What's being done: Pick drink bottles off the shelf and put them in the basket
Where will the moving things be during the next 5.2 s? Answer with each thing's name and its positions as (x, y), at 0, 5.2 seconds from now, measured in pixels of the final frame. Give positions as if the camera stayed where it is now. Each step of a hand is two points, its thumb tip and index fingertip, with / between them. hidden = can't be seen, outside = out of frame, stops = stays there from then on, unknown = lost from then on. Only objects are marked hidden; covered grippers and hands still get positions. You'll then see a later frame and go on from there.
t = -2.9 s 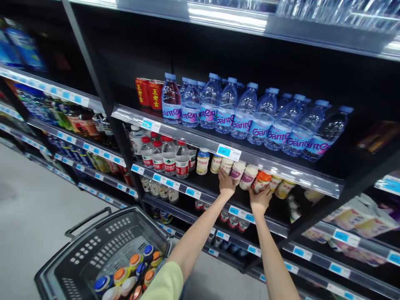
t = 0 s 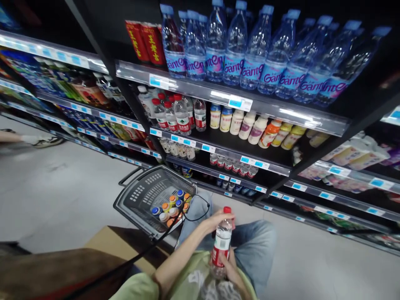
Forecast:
red-capped water bottle: (222, 242) (225, 233)
left hand: (236, 215)/(233, 217) (230, 213)/(224, 212)

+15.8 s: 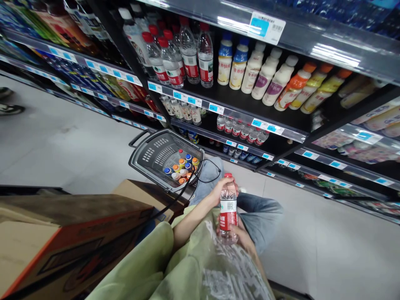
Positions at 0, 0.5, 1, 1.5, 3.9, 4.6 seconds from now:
red-capped water bottle: (228, 209) (228, 205) (229, 211) (232, 210) (235, 210) (230, 177)
right hand: (229, 225)/(224, 215) (218, 223)/(225, 209) (232, 218)/(225, 216) (226, 219)/(228, 212) (243, 218)/(228, 214) (237, 206)/(233, 203)

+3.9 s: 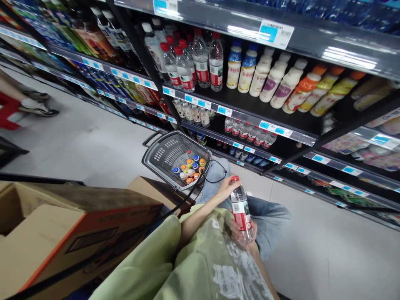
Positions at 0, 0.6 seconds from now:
red-capped water bottle: (241, 211) (236, 177)
right hand: (248, 219)/(234, 214) (243, 207)/(239, 203)

